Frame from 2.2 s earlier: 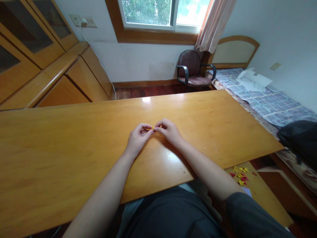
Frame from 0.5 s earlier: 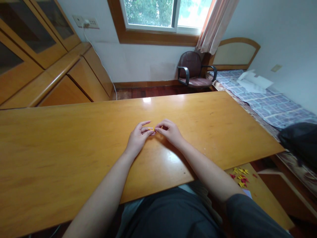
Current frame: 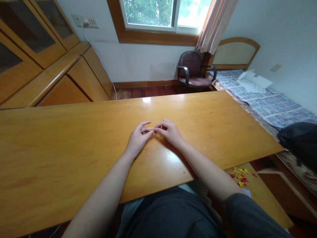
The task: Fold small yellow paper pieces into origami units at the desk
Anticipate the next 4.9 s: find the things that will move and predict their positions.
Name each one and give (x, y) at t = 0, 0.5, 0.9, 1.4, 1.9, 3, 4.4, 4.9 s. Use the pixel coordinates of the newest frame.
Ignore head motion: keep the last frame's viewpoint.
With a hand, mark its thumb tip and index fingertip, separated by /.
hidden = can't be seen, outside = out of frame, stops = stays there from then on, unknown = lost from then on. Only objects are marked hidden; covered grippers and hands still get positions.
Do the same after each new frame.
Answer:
left hand: (155, 131)/(151, 123) (153, 130)/(150, 124) (153, 130)/(151, 126) (153, 130)/(149, 123) (154, 130)/(150, 125) (154, 132)/(152, 134) (151, 130)/(151, 129) (152, 129)/(151, 128)

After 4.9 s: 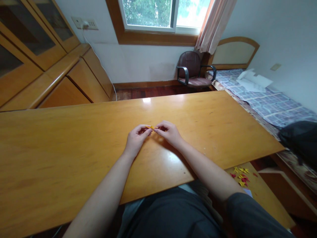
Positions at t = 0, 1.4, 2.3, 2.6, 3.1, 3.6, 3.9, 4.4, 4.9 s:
left hand: (152, 130)/(151, 129) (152, 130)/(152, 130) (152, 134)/(149, 138) (151, 133)/(149, 138) (151, 132)/(149, 136) (149, 130)/(149, 134) (149, 130)/(149, 136) (144, 127)/(150, 131) (151, 131)/(151, 132)

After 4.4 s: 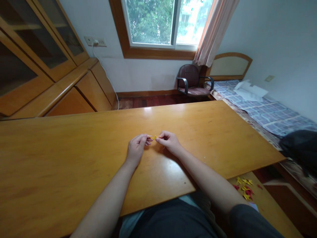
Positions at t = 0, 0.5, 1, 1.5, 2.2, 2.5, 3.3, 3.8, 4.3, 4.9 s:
left hand: (146, 136)/(151, 139) (153, 140)/(153, 141) (152, 140)/(152, 142) (152, 141)/(149, 145) (152, 138)/(152, 139) (153, 139)/(153, 139) (152, 139)/(152, 137) (152, 138)/(154, 137) (152, 138)/(154, 137) (154, 142)/(154, 141)

